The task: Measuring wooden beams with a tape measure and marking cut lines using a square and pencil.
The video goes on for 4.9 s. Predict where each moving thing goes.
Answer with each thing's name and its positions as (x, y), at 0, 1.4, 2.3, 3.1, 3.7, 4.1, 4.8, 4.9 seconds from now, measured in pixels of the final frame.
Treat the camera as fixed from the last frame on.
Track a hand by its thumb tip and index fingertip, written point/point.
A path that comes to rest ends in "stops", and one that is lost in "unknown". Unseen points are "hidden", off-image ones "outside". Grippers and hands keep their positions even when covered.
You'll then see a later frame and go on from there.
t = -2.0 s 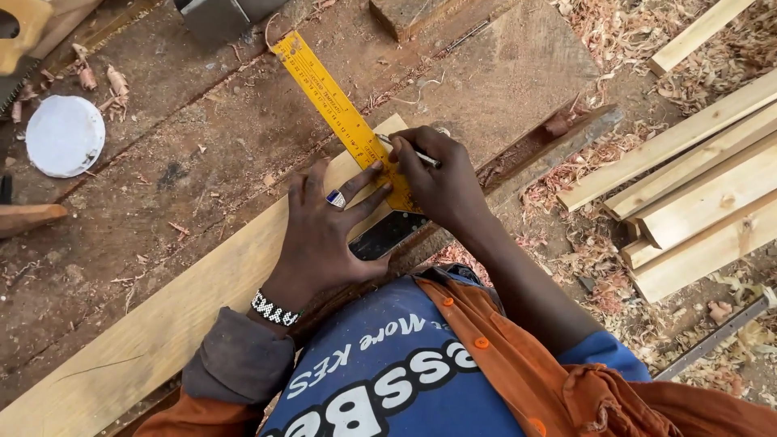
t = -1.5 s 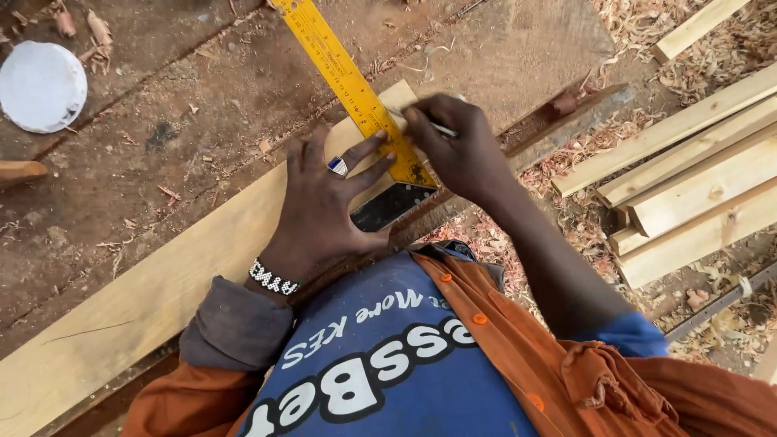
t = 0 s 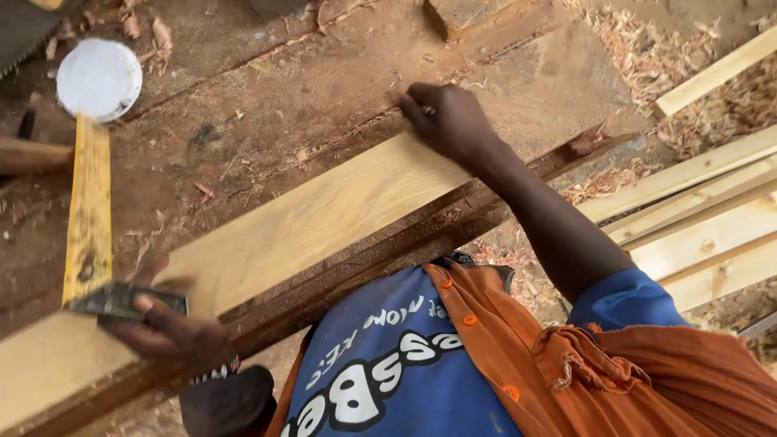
long pale wooden plank: (225, 267) (281, 252) (360, 203) (308, 181) (301, 172) (300, 177) (303, 186) (301, 188)
yellow try square with black handle: (89, 243) (230, 264) (467, 171) (451, 138) (455, 142) (461, 146) (462, 151) (464, 155)
silver pencil: (425, 110) (532, 131) (528, 124) (525, 117) (500, 119) (490, 118) (496, 131) (521, 165)
left hand: (137, 293)/(111, 279) (221, 331)/(247, 319) (427, 126)/(415, 109) (427, 120)/(405, 106) (430, 122)/(408, 103) (434, 124)/(409, 107) stops
right hand: (396, 95)/(410, 117) (504, 139)/(507, 125) (496, 143)/(506, 125) (503, 133)/(514, 120) (490, 116)/(493, 115) (480, 116)/(478, 116) (486, 133)/(480, 134) (507, 164)/(500, 168)

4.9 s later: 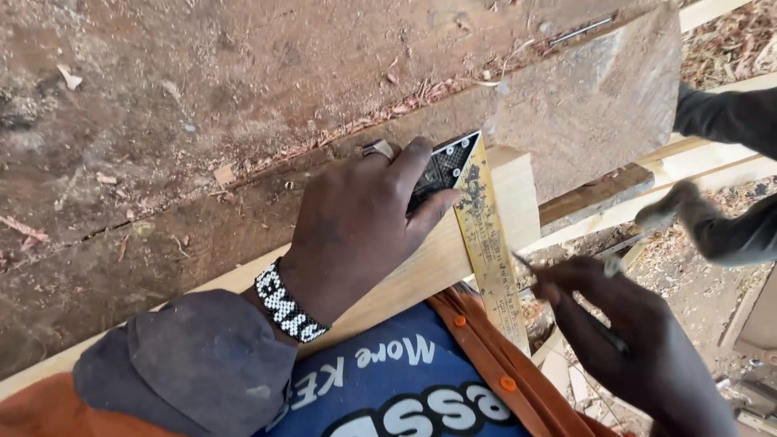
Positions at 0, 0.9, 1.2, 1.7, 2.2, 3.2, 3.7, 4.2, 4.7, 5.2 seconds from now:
long pale wooden plank: (243, 279) (324, 311) (321, 317) outside outside outside (61, 432) outside outside outside
yellow try square with black handle: (481, 218) (438, 102) outside stops
silver pencil: (571, 301) (640, 209) (590, 182) (548, 128) (395, 220) (372, 328) (295, 387) outside outside outside
left hand: (462, 196)/(426, 144) (390, 101)/(343, 51) (136, 81)/outside outside outside outside outside/(202, 412) outside outside outside
right hand: (554, 293)/(538, 282) (644, 207)/(624, 176) (578, 164)/(562, 130) (538, 133)/(510, 125) (371, 218)/(358, 205) (366, 363)/(350, 321) (298, 425)/(285, 390) outside outside outside

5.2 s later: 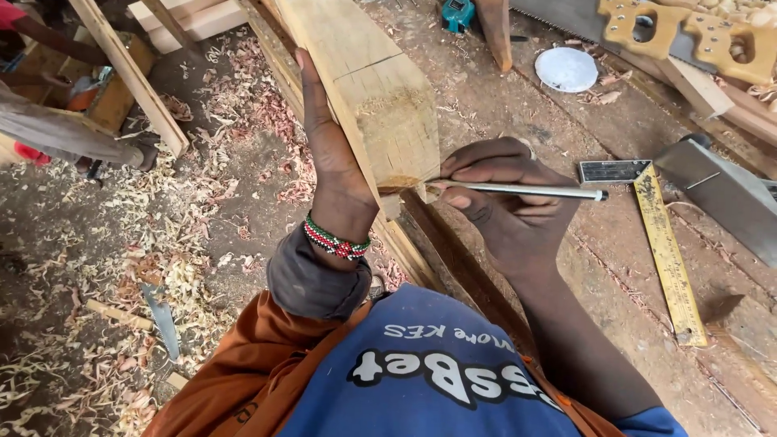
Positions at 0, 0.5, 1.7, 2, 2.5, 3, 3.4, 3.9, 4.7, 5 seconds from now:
long pale wooden plank: (358, 79) (365, 76) (380, 128) (381, 130) (391, 102) (365, 67) (374, 74) (377, 71) (384, 85) (391, 119)
silver pencil: (516, 189) (516, 190) (522, 174) (511, 178) (614, 233) (512, 183) (510, 182) (513, 166) (532, 157) (530, 180)
left hand: (304, 59)/(363, 32) (311, 69)/(357, 36) (369, 142)/(409, 134) (371, 152)/(410, 143) (357, 103)/(394, 82) (317, 57)/(371, 30) (322, 62)/(368, 30) (324, 63)/(373, 30) (347, 106)/(387, 75) (369, 134)/(399, 108)
right hand: (447, 188)/(460, 175) (449, 189)/(464, 178) (459, 188)/(470, 185) (458, 196)/(469, 199) (566, 223)/(553, 212) (447, 192)/(462, 173) (450, 189)/(463, 174) (456, 173)/(472, 157) (475, 160)/(487, 147) (470, 185)/(479, 182)

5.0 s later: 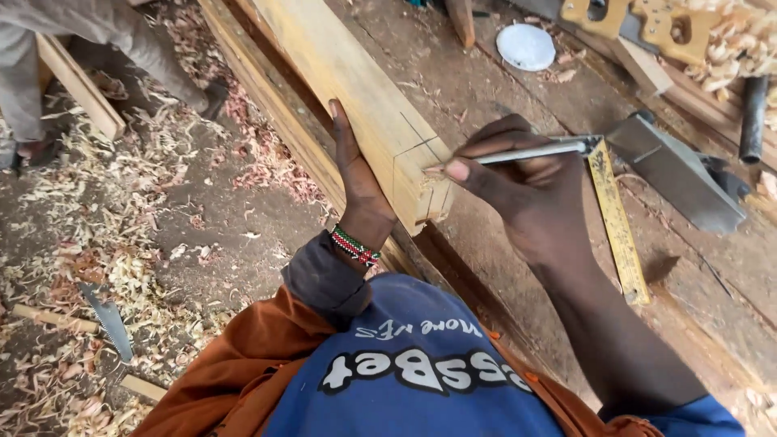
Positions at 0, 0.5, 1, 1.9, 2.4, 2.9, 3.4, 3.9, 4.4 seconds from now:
long pale wooden plank: (358, 97) (353, 109) (363, 96) (365, 79) (355, 115) (372, 136) (378, 298) outside outside
silver pencil: (506, 157) (482, 164) (516, 186) (494, 218) (563, 213) (527, 331) outside outside hidden
left hand: (335, 112)/(365, 85) (344, 138)/(379, 117) (344, 115)/(379, 96) (326, 75)/(368, 61) (358, 160)/(398, 154) (434, 280)/(438, 283) (302, 205)/(329, 228) unknown
right hand: (446, 163)/(455, 160) (432, 181)/(448, 189) (469, 192)/(478, 182) (456, 219)/(459, 213) (533, 197)/(520, 185) (480, 319)/(485, 294) outside outside outside

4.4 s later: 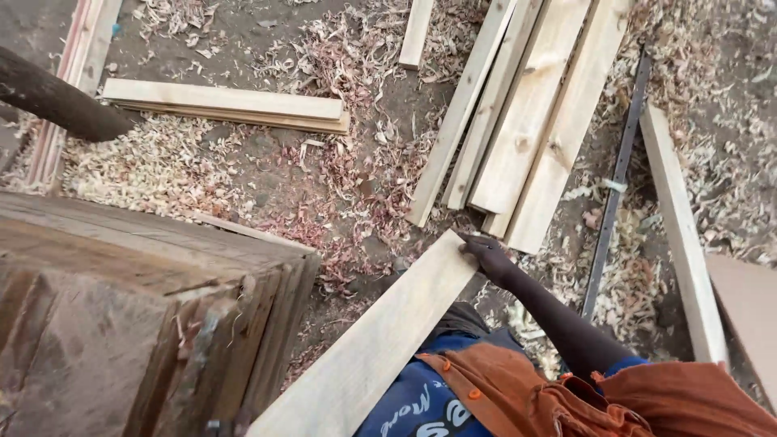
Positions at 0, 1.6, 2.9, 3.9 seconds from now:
long pale wooden plank: (352, 358) (231, 79) (239, 93) (241, 95)
right hand: (464, 243)/(462, 237) (339, 51)/(342, 64) (362, 96)/(370, 109) (344, 96)/(353, 109)

